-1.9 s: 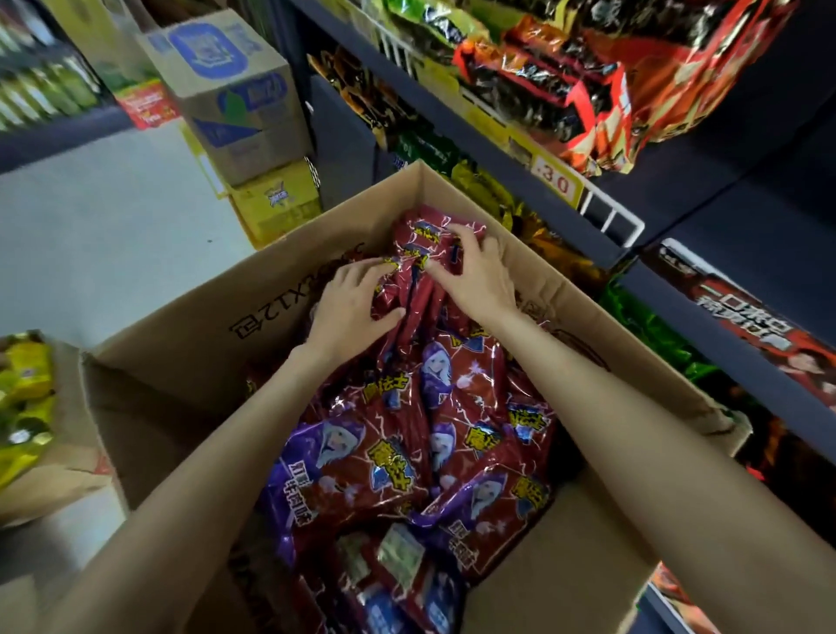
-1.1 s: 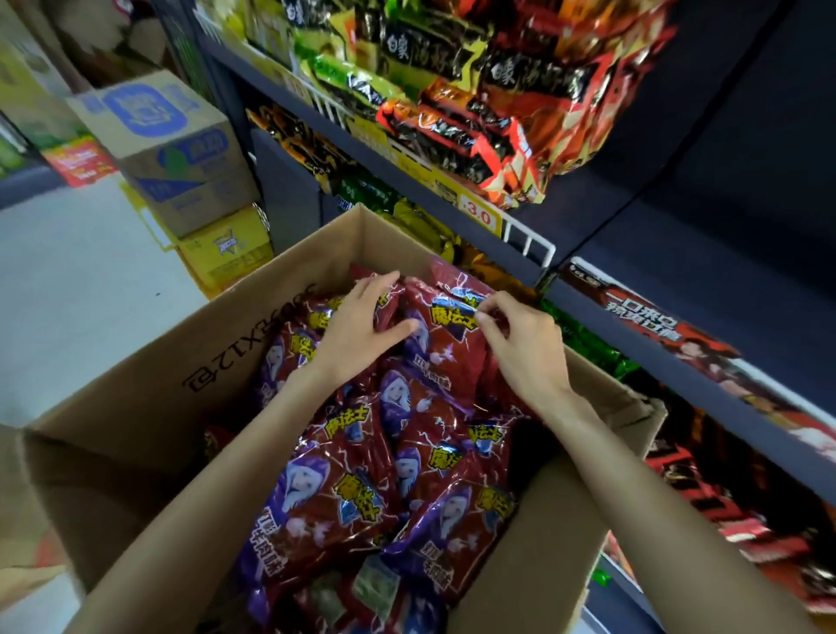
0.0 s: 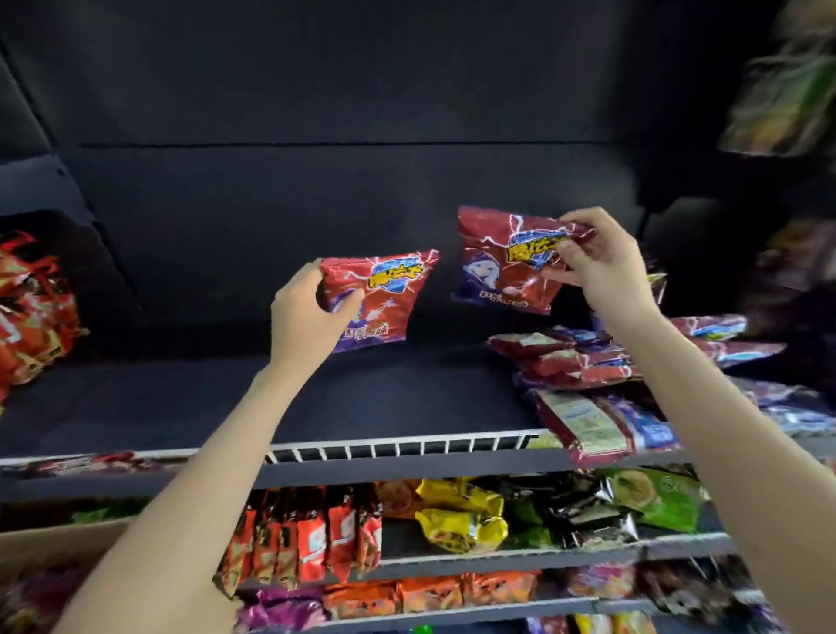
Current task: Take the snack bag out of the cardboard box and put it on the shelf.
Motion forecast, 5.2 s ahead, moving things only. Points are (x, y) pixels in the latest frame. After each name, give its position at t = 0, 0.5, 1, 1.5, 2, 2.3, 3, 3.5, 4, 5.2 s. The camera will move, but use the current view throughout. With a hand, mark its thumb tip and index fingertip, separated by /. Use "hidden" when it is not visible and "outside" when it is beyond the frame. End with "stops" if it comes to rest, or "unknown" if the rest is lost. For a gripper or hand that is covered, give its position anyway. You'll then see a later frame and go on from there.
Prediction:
red and purple snack bag: (513, 259) (523, 319) (534, 319) (540, 322) stops
red and purple snack bag: (376, 298) (491, 281) (526, 303) (540, 303) stops
red and purple snack bag: hidden hidden hidden hidden hidden hidden outside outside outside (344, 323)
red and purple snack bag: hidden hidden hidden hidden hidden hidden outside outside outside (222, 398)
left hand: (356, 292)/(338, 279) (468, 281)/(462, 271) (512, 305)/(519, 300) (512, 302)/(520, 290) (464, 363)/(463, 372) (313, 519)/(325, 503) outside outside outside (187, 324)/(179, 322)
right hand: (554, 245)/(551, 227) (582, 303)/(567, 299) (595, 296)/(579, 301) (587, 295)/(578, 285) (502, 381)/(498, 388) (392, 507)/(382, 491) outside outside outside (399, 289)/(392, 293)

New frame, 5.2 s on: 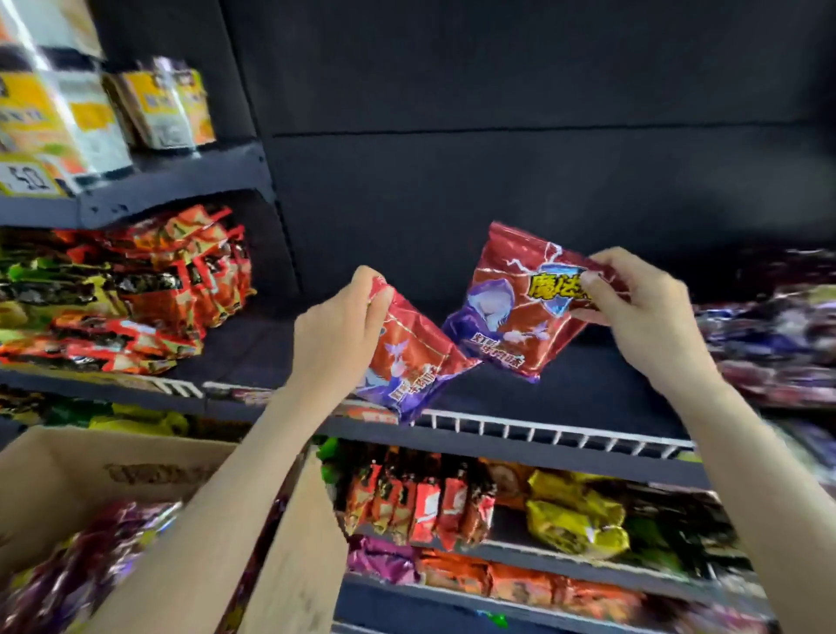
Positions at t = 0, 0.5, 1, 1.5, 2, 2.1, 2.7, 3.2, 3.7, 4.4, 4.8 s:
red and purple snack bag: (525, 301) (679, 236) (668, 290) (671, 293) (689, 294) (692, 289) (719, 287) stops
red and purple snack bag: (408, 356) (535, 323) (608, 230) (662, 262) (700, 270) (695, 268) stops
left hand: (384, 287)/(369, 286) (566, 285)/(547, 238) (593, 241)/(603, 206) (671, 266)/(683, 242) (709, 261)/(700, 269) (706, 249)/(704, 255) (615, 302)/(614, 315) (336, 549)/(344, 531) outside outside outside
right hand: (576, 273)/(567, 276) (744, 203)/(734, 197) (739, 274)/(705, 275) (703, 315)/(687, 275) (726, 296)/(708, 271) (725, 296)/(711, 265) (697, 308)/(689, 314) (427, 541)/(409, 528) (192, 584)/(179, 564) outside/(167, 583) outside/(187, 592)

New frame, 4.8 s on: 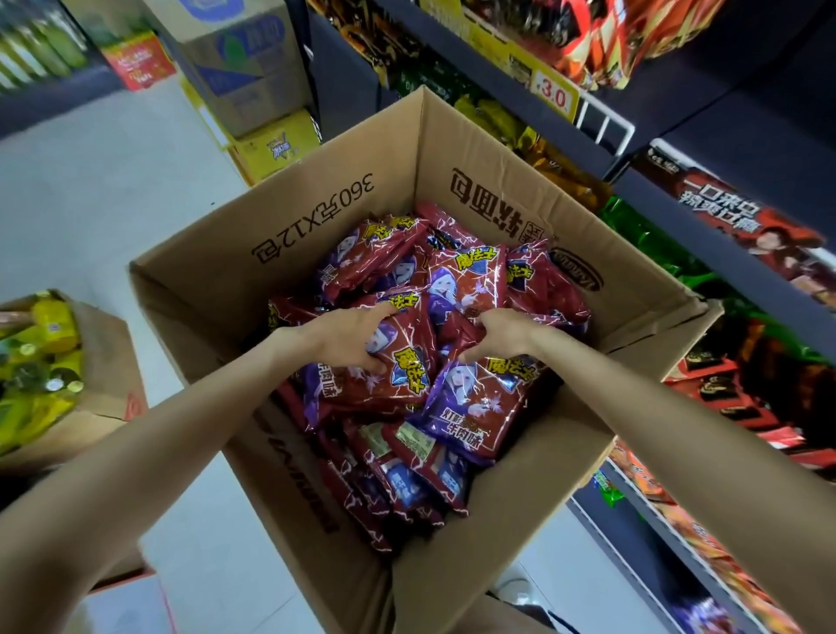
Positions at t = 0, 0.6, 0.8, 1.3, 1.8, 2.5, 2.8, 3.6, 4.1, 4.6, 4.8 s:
pair of red and purple snack bags: (477, 396) (507, 354) (498, 358) (785, 298) hidden outside outside outside stops
pair of red and purple snack bags: (370, 363) (368, 358) (377, 359) (532, 274) hidden outside outside outside outside stops
pair of red and purple snack bags: hidden hidden hidden (416, 366) (416, 366) (416, 366) (416, 366) (416, 366) (416, 366) (416, 366) (403, 350)
left hand: (390, 370)/(396, 303) (386, 360)/(379, 327) (390, 362)/(386, 316) (487, 271)/(478, 191) unknown
right hand: (456, 360)/(479, 331) (489, 347)/(495, 291) (486, 352)/(490, 304) (774, 308)/outside unknown

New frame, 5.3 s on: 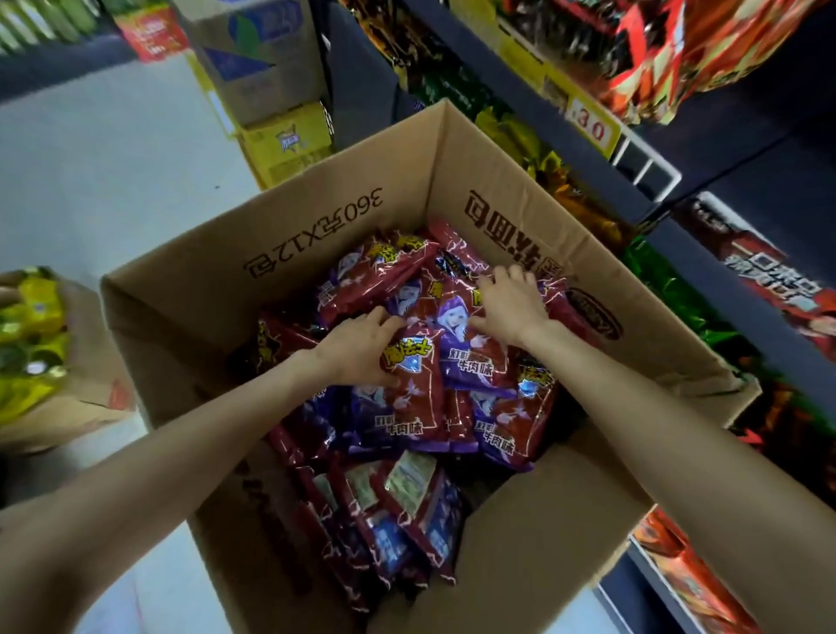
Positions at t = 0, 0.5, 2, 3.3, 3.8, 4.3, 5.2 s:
pair of red and purple snack bags: (473, 337) (497, 340) outside outside outside hidden hidden
pair of red and purple snack bags: (398, 386) (407, 392) outside outside outside hidden hidden
left hand: (405, 378)/(407, 312) (419, 371)/(426, 318) outside outside outside outside (397, 437)/(418, 422)
right hand: (465, 315)/(481, 276) (502, 321)/(519, 278) outside outside outside unknown

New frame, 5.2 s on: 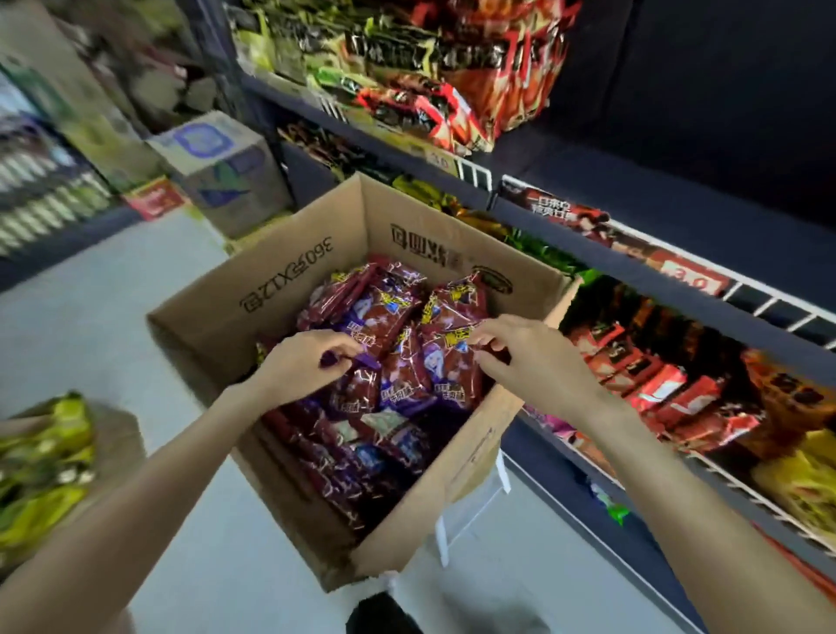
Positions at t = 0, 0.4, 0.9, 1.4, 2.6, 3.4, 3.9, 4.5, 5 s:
pair of red and purple snack bags: (451, 366) (451, 366) (456, 363) (447, 378) (436, 336) (446, 311) outside outside outside
pair of red and purple snack bags: (379, 318) (362, 317) (371, 329) (367, 343) (357, 341) (357, 306) (587, 121) outside outside
left hand: (351, 362)/(364, 351) (354, 327)/(370, 304) (384, 336)/(403, 294) (373, 345)/(398, 309) (370, 331)/(388, 307) (351, 315)/(372, 276) (570, 142)/(539, 60) outside outside
right hand: (475, 342)/(467, 332) (419, 331)/(425, 309) (396, 352)/(411, 313) (452, 352)/(459, 315) (441, 318)/(454, 293) (470, 308)/(487, 281) outside outside outside

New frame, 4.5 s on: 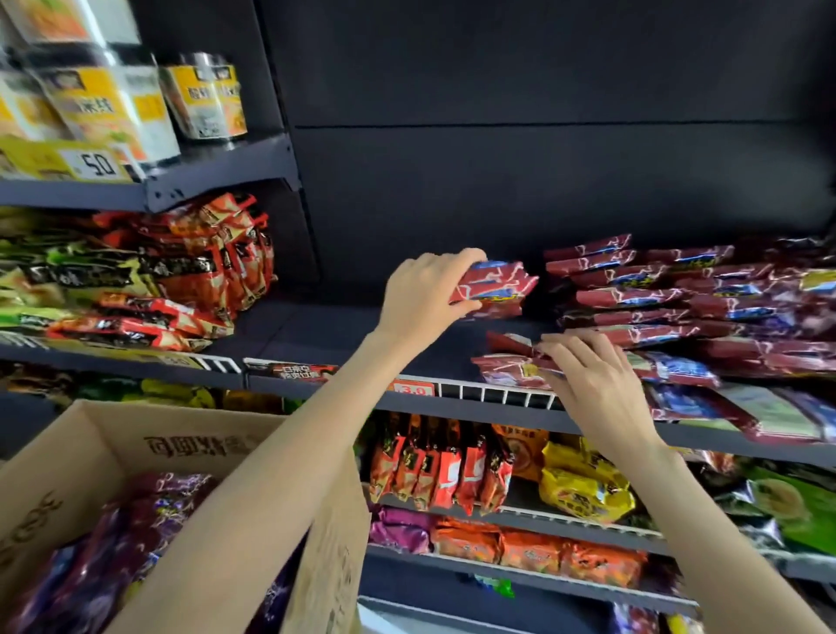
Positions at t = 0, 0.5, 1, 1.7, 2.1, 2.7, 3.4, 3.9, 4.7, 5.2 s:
pair of red and purple snack bags: (516, 362) (530, 360) (537, 371) hidden hidden hidden hidden hidden hidden hidden
pair of red and purple snack bags: (494, 288) (538, 325) (529, 332) hidden hidden hidden hidden hidden hidden hidden
pair of red and purple snack bags: (257, 495) (257, 495) (257, 495) (257, 495) (251, 511) (278, 505) (273, 511) (271, 481) (275, 461) (254, 523)
red and purple snack bag: hidden hidden hidden (230, 610) (230, 610) (230, 610) (236, 612) (222, 601) (183, 567) outside
left hand: (482, 300)/(476, 251) (542, 307)/(545, 300) (496, 305)/(501, 290) (148, 524)/(164, 514) (115, 590)/(132, 545) (210, 563)/(225, 522) outside/(236, 554) (203, 616)/(225, 566) (165, 523)/(173, 511) outside/(175, 573)
right hand: (544, 373)/(545, 348) (555, 367)/(565, 322) (547, 387)/(575, 326) (223, 512)/(222, 502) (216, 521)/(214, 493) (248, 504)/(261, 481) (246, 515)/(275, 472) (229, 477)/(263, 440) (219, 464)/(258, 430) (204, 521)/(247, 470)

